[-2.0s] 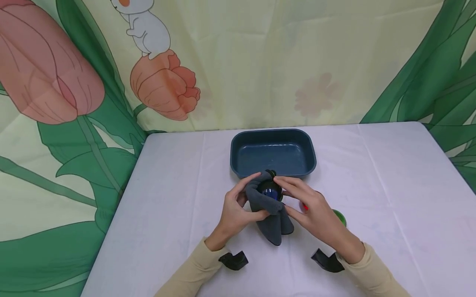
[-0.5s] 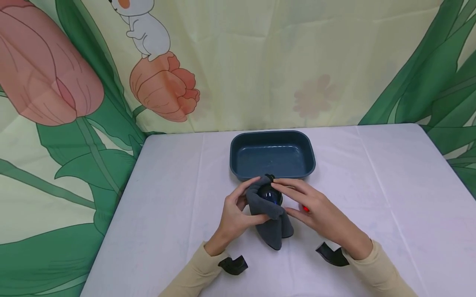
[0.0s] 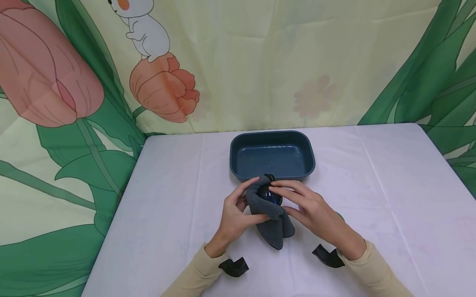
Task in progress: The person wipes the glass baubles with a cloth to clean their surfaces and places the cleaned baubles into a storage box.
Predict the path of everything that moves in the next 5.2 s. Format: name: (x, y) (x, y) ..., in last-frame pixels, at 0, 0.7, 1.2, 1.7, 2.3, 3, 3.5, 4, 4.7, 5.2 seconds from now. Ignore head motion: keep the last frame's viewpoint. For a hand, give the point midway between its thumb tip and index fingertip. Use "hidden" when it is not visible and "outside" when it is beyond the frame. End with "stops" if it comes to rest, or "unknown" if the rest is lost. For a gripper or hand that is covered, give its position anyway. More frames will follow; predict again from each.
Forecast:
right hand: (281, 203) (280, 196) (278, 201) (276, 200) (275, 193) (275, 198) (276, 194) (275, 195) (268, 199) (267, 200)

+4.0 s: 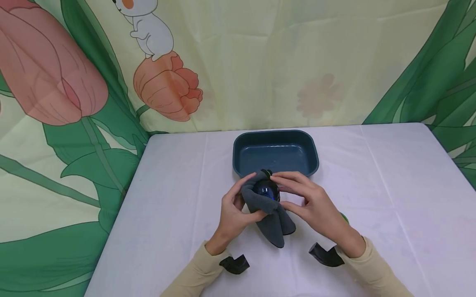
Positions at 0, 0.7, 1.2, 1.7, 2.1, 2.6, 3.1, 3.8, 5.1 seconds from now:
gray cleaning cloth: (267, 211) (267, 214) (267, 214) (265, 216) (264, 215) (262, 214) (260, 215) stops
blue glass bauble: (266, 191) (266, 195) (266, 195) (267, 197) (270, 198) (272, 195) (270, 193) (273, 178) (265, 160)
left hand: (263, 192) (262, 192) (262, 192) (262, 196) (260, 197) (258, 196) (255, 198) (253, 201) (252, 201)
right hand: (278, 195) (272, 198) (271, 199) (272, 204) (274, 202) (274, 199) (274, 194) (275, 179) (264, 160)

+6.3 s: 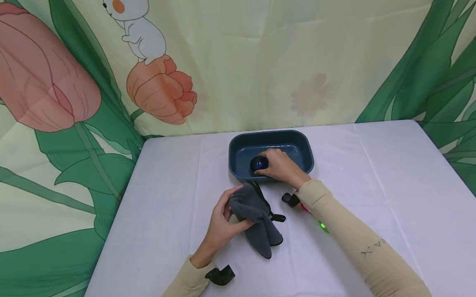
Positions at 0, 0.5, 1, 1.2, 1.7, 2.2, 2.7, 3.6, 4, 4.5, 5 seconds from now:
blue glass bauble: (260, 165) (252, 168) (247, 172) stops
red glass bauble: (306, 207) (306, 207) (306, 207) (306, 207) (306, 207) (306, 207) (306, 207) (313, 202) stops
right hand: (259, 165) (258, 160) (264, 160) (267, 160) (278, 166) (294, 177) (310, 192) (314, 203) stops

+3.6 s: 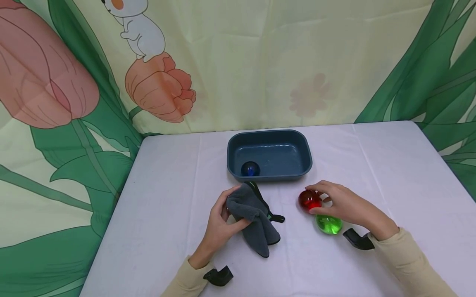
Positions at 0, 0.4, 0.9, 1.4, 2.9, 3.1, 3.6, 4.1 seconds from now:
gray cleaning cloth: (253, 217) (253, 217) (253, 217) (252, 217) (253, 215) (253, 214) (255, 209) (257, 208)
red glass bauble: (310, 200) (310, 200) (310, 200) (308, 200) (300, 187) (296, 187) (282, 190) (269, 193)
left hand: (248, 203) (248, 203) (247, 203) (247, 203) (248, 201) (249, 199) (251, 196) (255, 194)
right hand: (312, 203) (311, 203) (310, 202) (310, 202) (303, 190) (299, 190) (285, 193) (273, 194)

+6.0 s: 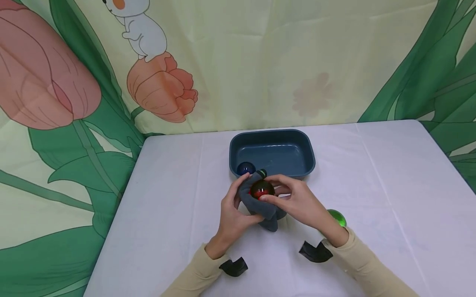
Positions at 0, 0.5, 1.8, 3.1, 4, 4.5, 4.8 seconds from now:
right hand: (266, 191) (274, 186) (273, 195) (274, 198) (275, 194) (275, 196) (275, 199)

